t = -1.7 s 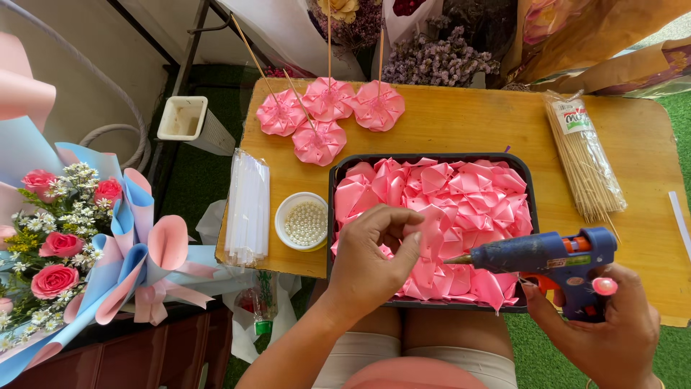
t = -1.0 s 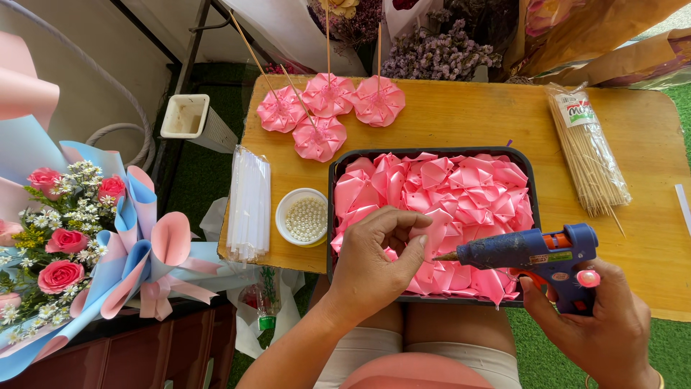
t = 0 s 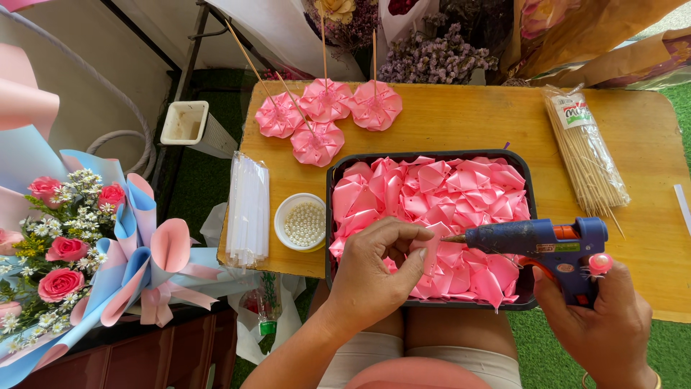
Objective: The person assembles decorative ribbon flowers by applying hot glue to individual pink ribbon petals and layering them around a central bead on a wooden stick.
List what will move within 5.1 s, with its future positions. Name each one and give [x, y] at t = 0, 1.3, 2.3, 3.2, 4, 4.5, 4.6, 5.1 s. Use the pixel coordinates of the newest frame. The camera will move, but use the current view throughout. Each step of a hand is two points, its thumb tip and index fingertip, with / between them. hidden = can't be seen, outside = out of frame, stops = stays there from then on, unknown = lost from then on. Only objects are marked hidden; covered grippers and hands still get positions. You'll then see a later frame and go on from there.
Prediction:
blue hot glue gun: [540, 244] [609, 244] stops
pink ribbon rosebud on a stick: [599, 264] [632, 223] [485, 267] [473, 268] [458, 268] [458, 267] [458, 267] [445, 265]
pink ribbon petal: [425, 246] [441, 244] [479, 280] [462, 271] [451, 265] [454, 269] [453, 269] hidden
left hand: [424, 249]/[433, 239] [435, 247]/[432, 226] [471, 281]/[491, 263] [500, 272]/[496, 249] [457, 277]/[476, 225] [416, 282]/[474, 224] [416, 281]/[470, 222] [427, 261]/[452, 227]
right hand: [540, 279]/[589, 266] [625, 246]/[609, 244] [502, 291]/[487, 283] [489, 286]/[474, 275] [478, 286]/[458, 277] [472, 287]/[460, 288] [471, 287]/[457, 282] [471, 283]/[458, 268]

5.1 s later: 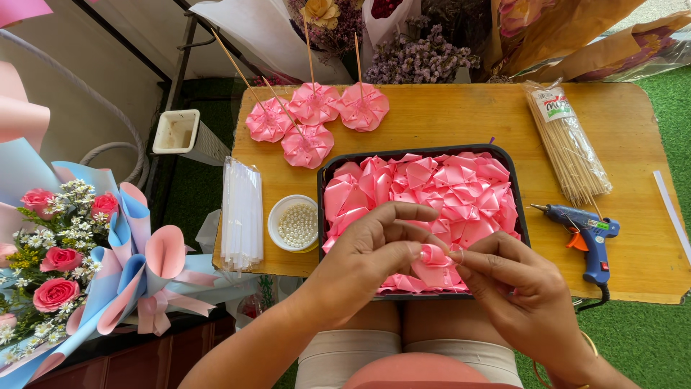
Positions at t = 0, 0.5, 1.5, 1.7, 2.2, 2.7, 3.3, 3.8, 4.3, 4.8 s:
blue hot glue gun: [585, 227] [585, 227] [585, 227] [585, 227] [585, 227] [584, 223] [604, 225] [544, 249] [541, 252] [545, 239]
pink ribbon rosebud on a stick: [433, 255] [430, 257] [418, 273] [409, 276] [586, 211] [606, 220] [658, 217] [583, 266] [579, 259] [593, 247]
pink ribbon petal: hidden hidden hidden hidden hidden [416, 169] [400, 192] [434, 224] [435, 228] [436, 234]
pack of wooden skewers: [567, 143] [567, 143] [567, 143] [567, 143] [567, 143] [567, 143] [551, 140] stops
left hand: [415, 252]/[438, 218] [441, 295]/[427, 231] [439, 286]/[404, 241] [427, 286]/[398, 234] [384, 197]/[386, 199] [402, 176]/[410, 176] [400, 203]/[389, 196] [428, 228]/[431, 217] [430, 234]/[437, 223] [433, 242]/[436, 233]
right hand: [460, 272]/[447, 258] [465, 270]/[456, 253] [453, 289]/[453, 281] [440, 294]/[439, 284] [581, 243]/[582, 235] [580, 253]/[593, 253] [570, 258]/[607, 231] [540, 276]/[590, 271] [539, 281]/[585, 277] [553, 268]/[590, 244]

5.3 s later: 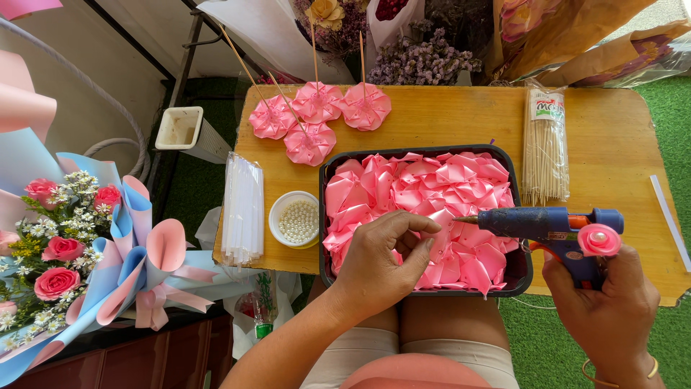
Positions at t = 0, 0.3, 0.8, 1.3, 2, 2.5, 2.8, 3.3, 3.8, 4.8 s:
blue hot glue gun: [551, 229] [551, 232] [556, 231] [556, 229] [587, 237] [597, 240] stops
pink ribbon rosebud on a stick: [598, 240] [591, 245] [607, 237] [602, 239] [604, 233] [570, 230] [525, 252] [555, 246] [518, 247] [500, 260]
pink ribbon petal: [437, 232] [438, 232] [439, 233] [440, 236] [443, 232] [459, 229] [489, 217] [500, 230] [496, 250] [493, 263]
left hand: [431, 241]/[438, 233] [428, 242]/[435, 233] [428, 245]/[436, 235] [432, 244]/[437, 239] [433, 241]/[427, 219] [449, 241]/[459, 218] [492, 271]/[486, 202] [498, 269]/[501, 216] [486, 263]/[502, 229] [490, 282]/[497, 218]
right hand: [554, 259]/[591, 253] [554, 261]/[596, 252] [557, 262]/[596, 251] [564, 259]/[598, 251] [565, 260]/[595, 269] [573, 265]/[570, 251] [536, 279]/[526, 266] [551, 276]/[542, 249] [526, 273]/[509, 260] [510, 283]/[494, 261]

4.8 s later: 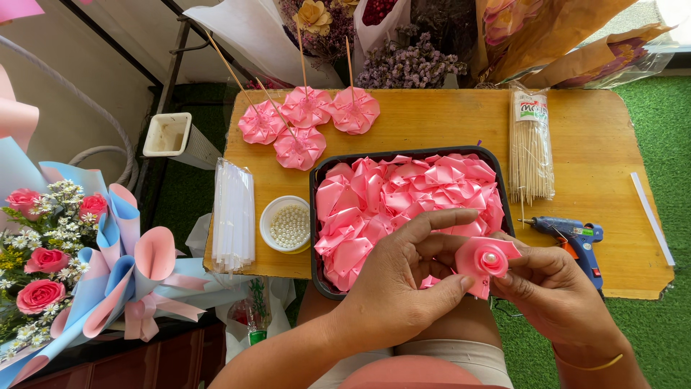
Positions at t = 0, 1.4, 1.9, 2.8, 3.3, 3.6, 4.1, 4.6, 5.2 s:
pink ribbon rosebud on a stick: [486, 259] [465, 251] [448, 244] [455, 239] [496, 271] [497, 293] [453, 348] [410, 336] [414, 275]
pink ribbon petal: [478, 263] [482, 251] [469, 245] hidden hidden hidden hidden hidden hidden
translucent glue stick: [652, 219] [652, 219] [652, 219] [652, 219] [652, 219] [652, 219] [652, 219] [653, 210] [608, 246]
left hand: [476, 281]/[480, 218] [488, 269]/[463, 210] [462, 248]/[458, 206] [473, 255]/[447, 189] [499, 289]/[458, 216] [499, 316]/[464, 236] [466, 374]/[460, 366] [424, 357]/[416, 353] [436, 305]/[428, 302]
right hand: [497, 282]/[481, 260] [486, 278]/[475, 259] [478, 271]/[468, 254] [479, 263]/[481, 246] [498, 289]/[500, 279] [497, 315]/[493, 307] [583, 281]/[575, 280] [658, 229]/[663, 220] [574, 268]/[589, 278]

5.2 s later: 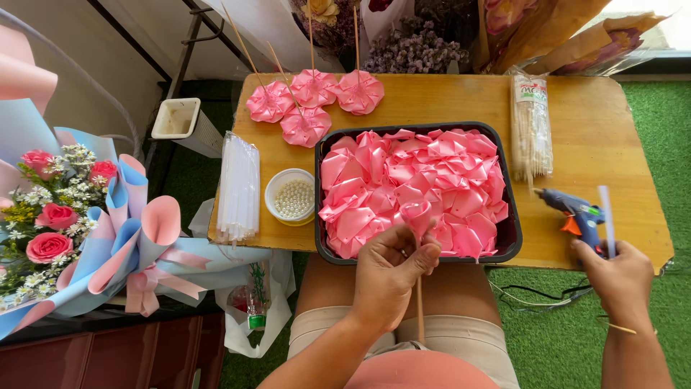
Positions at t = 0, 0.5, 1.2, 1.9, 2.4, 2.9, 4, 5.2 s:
blue hot glue gun: [578, 215] [574, 228] [524, 232] [538, 246] [548, 239] [596, 212] [605, 214] [588, 210]
pink ribbon rosebud on a stick: [417, 219] [490, 249] [451, 247] [468, 258] [482, 257] [375, 195] [402, 120] [380, 147]
translucent glue stick: [608, 220] [619, 248] [614, 275] [630, 283] [658, 305] [664, 223] [682, 219] [663, 214]
left hand: [437, 247]/[430, 246] [558, 279]/[544, 247] [523, 268]/[500, 237] [534, 278]/[511, 252] [542, 275]/[527, 247] [414, 211]/[418, 203] [377, 128]/[384, 125] [376, 160]/[367, 153]
right hand: [575, 242]/[590, 254] [553, 269]/[589, 273] [637, 307]/[647, 287] [669, 298]/[645, 273] [541, 285]/[532, 267] [597, 243]/[588, 231] [564, 231]/[606, 234] [551, 229]/[595, 221]

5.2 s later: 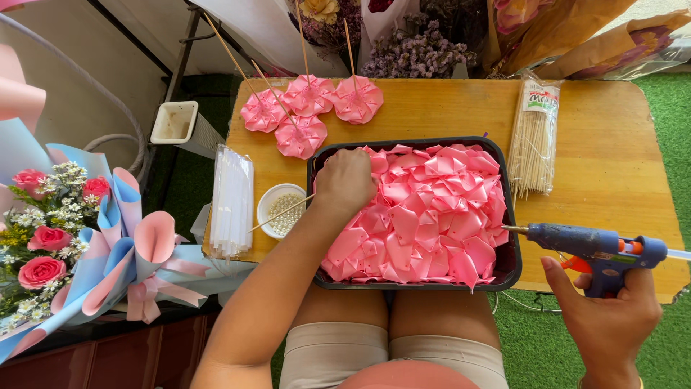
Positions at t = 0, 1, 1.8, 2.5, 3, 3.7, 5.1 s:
blue hot glue gun: [594, 249] [553, 258] [541, 263] [558, 243] [564, 245] [576, 227] [570, 243]
pink ribbon rosebud on a stick: [375, 163] [432, 202] [433, 203] [432, 210] [436, 215] [406, 223] [477, 246]
pink ribbon petal: hidden [446, 225] [448, 227] [446, 234] [452, 235] [427, 252] [445, 263]
translucent glue stick: [679, 255] [668, 257] [659, 261] [670, 253] [677, 250] [656, 226] [645, 244]
left hand: [370, 178]/[361, 169] [433, 223]/[430, 228] [435, 226]/[424, 235] [444, 228]/[409, 241] [447, 233]/[429, 246] [416, 252]/[433, 245] [437, 274]/[450, 245]
right hand: [554, 260]/[602, 253] [519, 268]/[562, 248] [520, 274]/[556, 246] [536, 259]/[563, 261] [541, 258]/[569, 257] [565, 250]/[589, 252] [492, 288]/[484, 280]

